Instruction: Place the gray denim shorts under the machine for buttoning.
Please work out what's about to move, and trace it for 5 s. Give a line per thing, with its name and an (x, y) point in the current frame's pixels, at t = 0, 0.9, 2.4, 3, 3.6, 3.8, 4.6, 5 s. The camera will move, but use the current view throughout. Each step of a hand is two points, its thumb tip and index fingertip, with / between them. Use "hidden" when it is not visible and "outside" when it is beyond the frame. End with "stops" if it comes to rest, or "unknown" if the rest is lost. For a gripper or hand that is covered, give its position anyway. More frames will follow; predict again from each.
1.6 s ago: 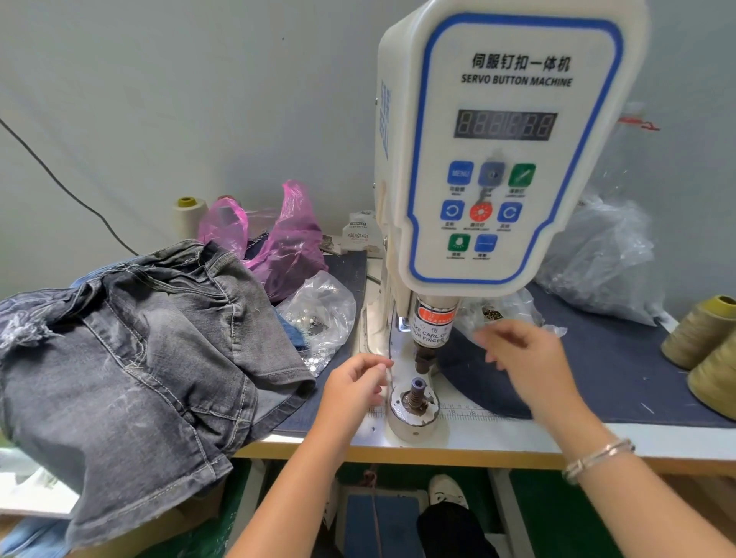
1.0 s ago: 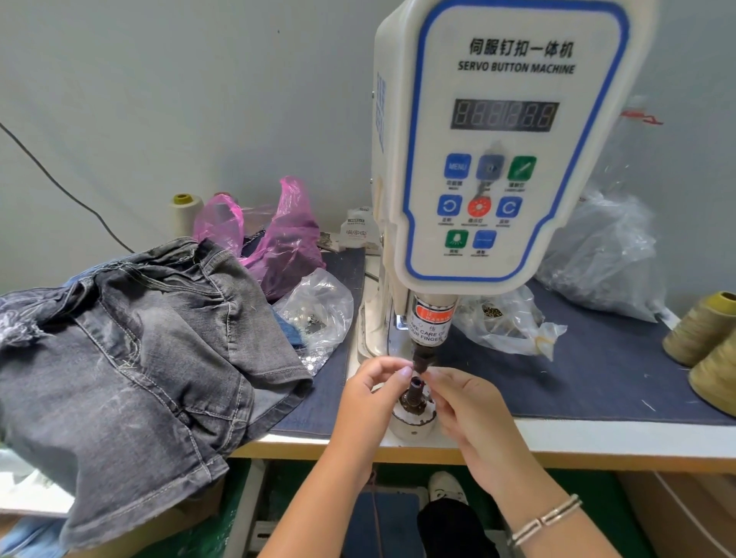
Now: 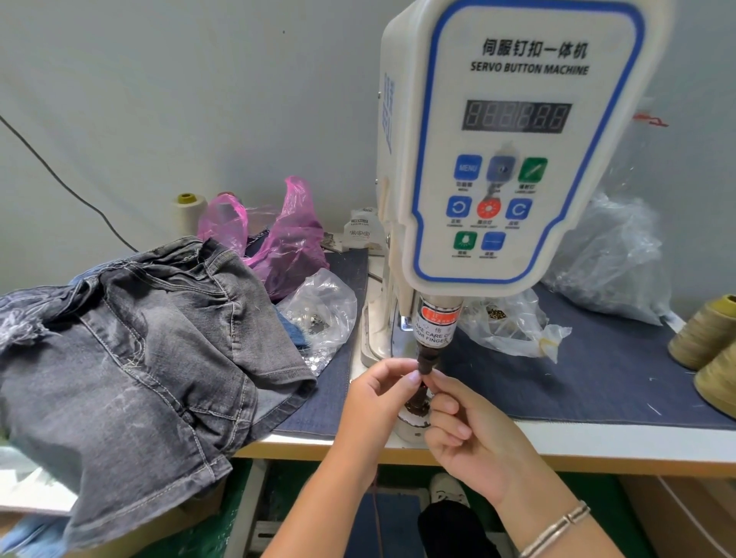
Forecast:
gray denim shorts: (146, 374) (146, 374) (192, 392) (220, 418) (250, 440) (274, 458) (397, 474) (418, 475)
left hand: (418, 375)/(426, 367) (348, 333)/(363, 326) (264, 302)/(241, 315) (283, 329)/(300, 310) (313, 359)/(341, 346) (351, 400)/(375, 390) (362, 414)/(380, 419) (384, 458)/(391, 409)
right hand: (429, 378)/(414, 377) (437, 381)/(415, 378) (335, 367)/(316, 340) (332, 442)/(365, 336) (310, 498)/(318, 449) (309, 510)/(369, 334) (443, 490)/(398, 398) (475, 449)/(452, 439)

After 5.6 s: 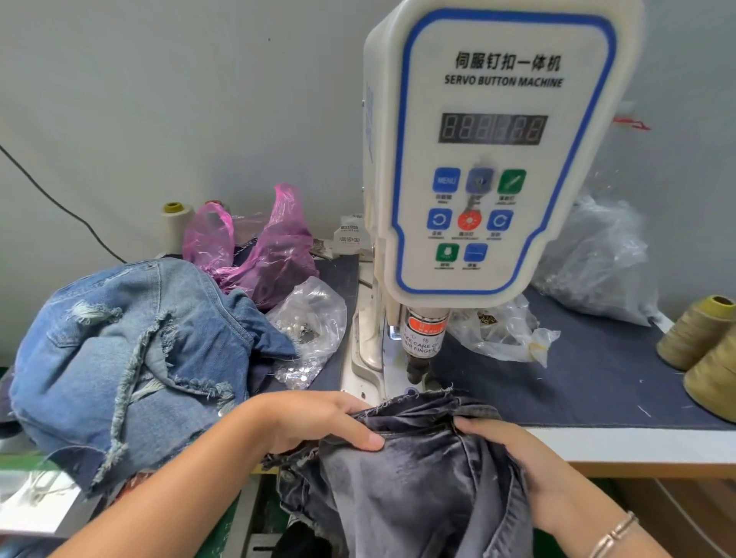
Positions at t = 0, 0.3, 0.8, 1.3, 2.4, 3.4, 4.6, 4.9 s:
gray denim shorts: (408, 483) (421, 478) (414, 464) (412, 462) (408, 456) (403, 461) stops
left hand: (385, 448)/(391, 431) (390, 426)/(397, 408) (392, 381)/(397, 364) (377, 380)/(382, 362) (384, 367)/(387, 345) (398, 392)/(400, 354) (403, 401)/(398, 348) (398, 390)/(400, 356)
right hand: (449, 447)/(420, 435) (437, 396)/(410, 407) (432, 380)/(417, 389) (424, 379)/(412, 386) (427, 381)/(413, 369) (416, 379)/(406, 364) (422, 352)/(414, 353) (424, 357)/(415, 353)

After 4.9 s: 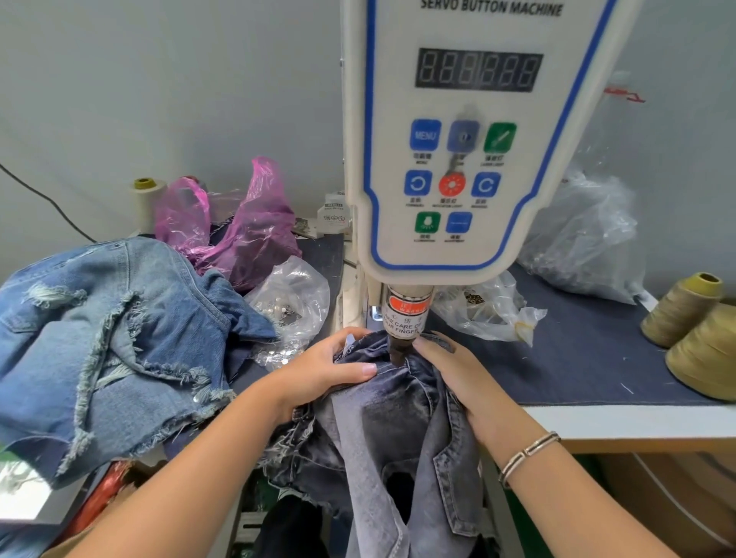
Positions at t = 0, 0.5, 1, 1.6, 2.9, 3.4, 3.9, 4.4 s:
left hand: (380, 372)/(383, 337) (378, 372)/(381, 340) (374, 377)/(377, 333) (376, 375)/(387, 364) (368, 377)/(376, 355) (369, 378)/(357, 360) stops
right hand: (408, 337)/(400, 333) (412, 399)/(398, 325) (427, 347)/(420, 329) (407, 387)/(401, 346) (416, 395)/(403, 337) stops

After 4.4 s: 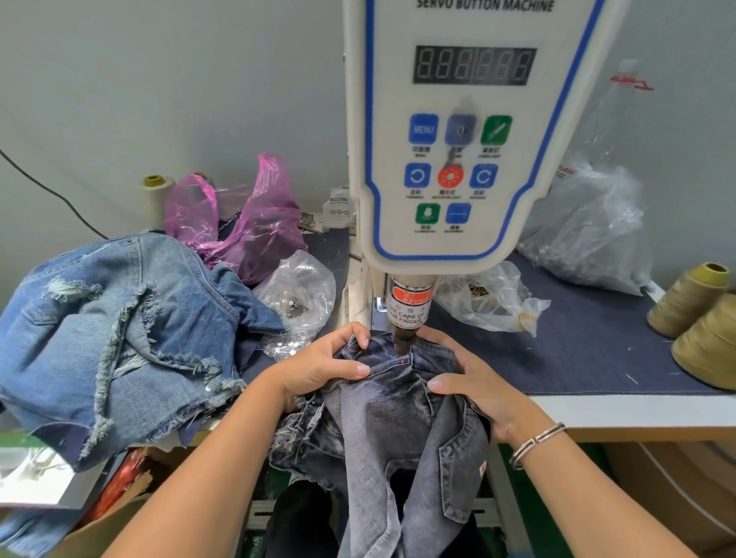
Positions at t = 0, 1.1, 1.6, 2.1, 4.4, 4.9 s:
gray denim shorts: (385, 437) (392, 441) (402, 453) (395, 451) (160, 299) (164, 305)
left hand: (372, 371)/(367, 347) (372, 371)/(367, 351) (381, 418)/(396, 355) (381, 396)/(388, 355) (290, 304)/(303, 305) (292, 303)/(293, 308)
right hand: (423, 386)/(408, 330) (430, 387)/(411, 333) (438, 440)/(429, 399) (424, 431)/(415, 404) (189, 385)/(191, 328) unknown

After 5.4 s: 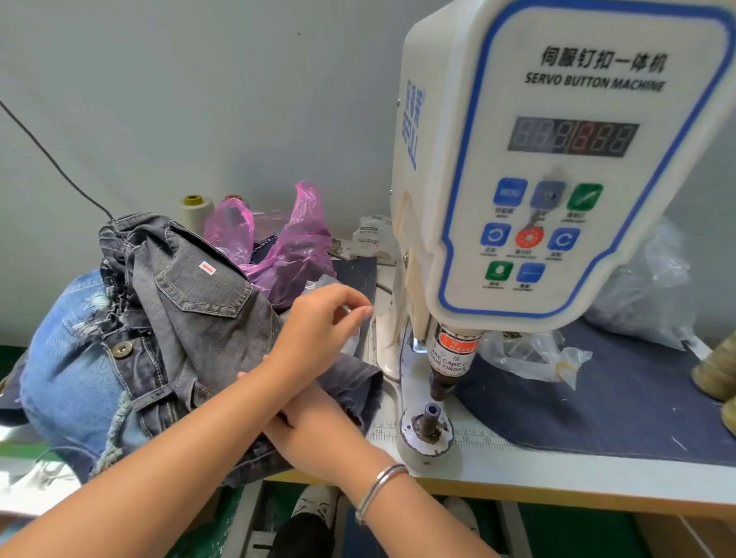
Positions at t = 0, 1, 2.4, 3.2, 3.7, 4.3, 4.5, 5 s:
gray denim shorts: (201, 334) (218, 346) stops
left hand: (366, 310)/(370, 315) (437, 405)/(431, 417) (393, 351)/(406, 354) (358, 346)/(371, 348) stops
right hand: (286, 431)/(285, 440) (505, 402)/(484, 395) (510, 381)/(494, 374) (510, 330)/(501, 310) (515, 332)/(507, 322) (513, 330)/(502, 315) (511, 333)/(503, 319) (507, 326)/(505, 325)

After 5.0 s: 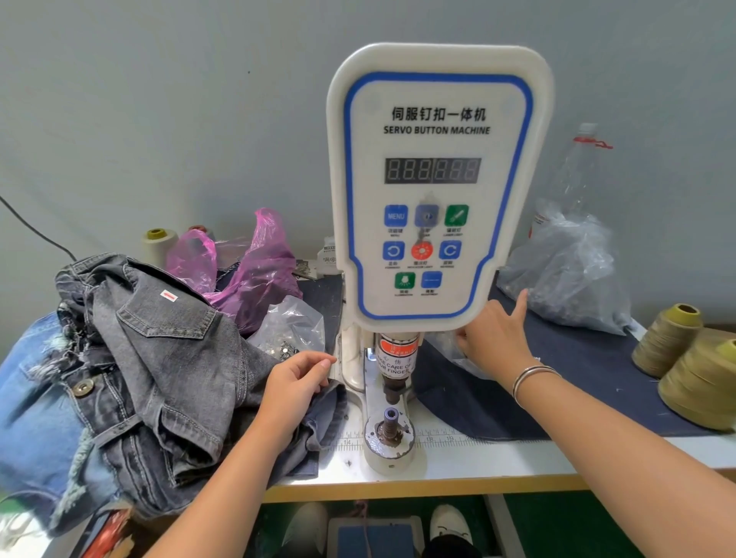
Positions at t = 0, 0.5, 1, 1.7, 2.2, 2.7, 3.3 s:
left hand: (325, 362)/(336, 362) (324, 362)/(335, 362) (324, 363)/(335, 363) (325, 363)/(335, 363) (324, 362)/(336, 362) (325, 352)/(334, 353) (170, 309)/(151, 298)
right hand: (464, 329)/(463, 328) (419, 375)/(419, 381) (382, 413)/(380, 419) (397, 409)/(381, 413) (399, 404)/(384, 412) (398, 409)/(381, 404) (284, 420)/(261, 422)

